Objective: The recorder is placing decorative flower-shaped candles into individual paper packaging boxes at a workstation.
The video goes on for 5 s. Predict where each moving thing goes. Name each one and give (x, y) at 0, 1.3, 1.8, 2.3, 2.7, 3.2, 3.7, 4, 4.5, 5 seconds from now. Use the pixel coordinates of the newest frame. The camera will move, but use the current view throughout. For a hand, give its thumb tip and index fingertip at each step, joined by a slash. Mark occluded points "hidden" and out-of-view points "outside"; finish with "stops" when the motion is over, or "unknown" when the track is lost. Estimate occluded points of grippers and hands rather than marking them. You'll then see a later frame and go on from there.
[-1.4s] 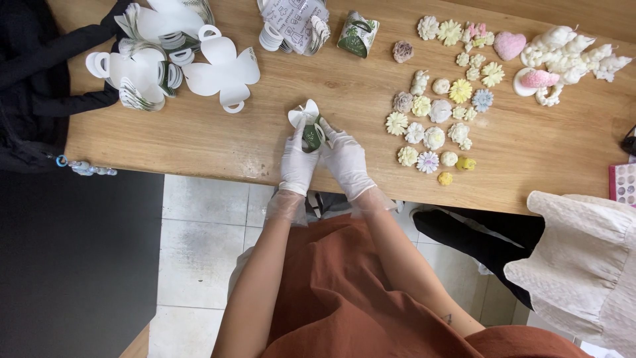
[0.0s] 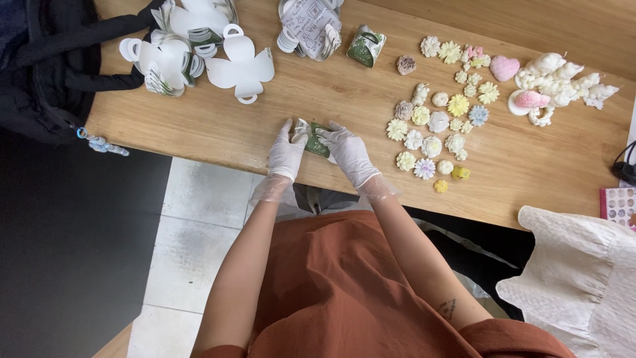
green and white leaf-print paper box: (315, 139) (320, 143) (321, 144) (320, 136) (316, 132) (318, 135) (313, 134) (305, 149) (293, 150) (290, 149)
left hand: (306, 136)/(287, 120) (316, 140)/(316, 126) (308, 141)/(311, 139) (313, 139)/(312, 135) (308, 139)/(310, 134) (306, 139)/(309, 134) (302, 141)/(306, 135) (301, 142)/(309, 135) (264, 177)/(266, 176) (277, 158)/(275, 151)
right hand: (321, 141)/(319, 130) (319, 145)/(322, 125) (326, 147)/(332, 137) (324, 131)/(328, 132) (324, 128)/(330, 134) (320, 128)/(324, 128) (318, 130)/(322, 125) (329, 142)/(332, 150) (291, 132)/(283, 120) (292, 146)/(296, 127)

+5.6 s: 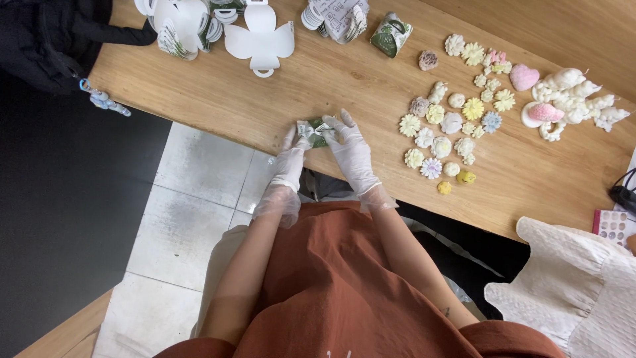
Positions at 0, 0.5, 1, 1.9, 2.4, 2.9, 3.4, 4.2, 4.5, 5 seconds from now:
left hand: (306, 137)/(296, 126) (327, 153)/(324, 146) (315, 122)/(313, 125) (319, 122)/(318, 127) (287, 136)/(279, 128) (318, 130)/(313, 118) (322, 130)/(309, 113) (331, 139)/(302, 112) (329, 139)/(299, 113) (325, 141)/(301, 113)
right hand: (326, 136)/(326, 118) (324, 130)/(326, 125) (324, 131)/(329, 127) (327, 132)/(332, 125) (331, 132)/(337, 126) (334, 132)/(335, 124) (332, 129)/(334, 122) (332, 128)/(336, 117) (337, 125)/(336, 117) (329, 124)/(337, 127)

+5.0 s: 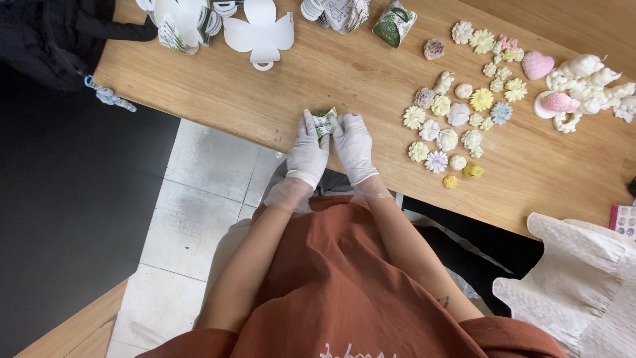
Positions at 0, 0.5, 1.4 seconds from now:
left hand: (328, 136)/(303, 109) (320, 128)/(321, 127) (320, 151)/(312, 155)

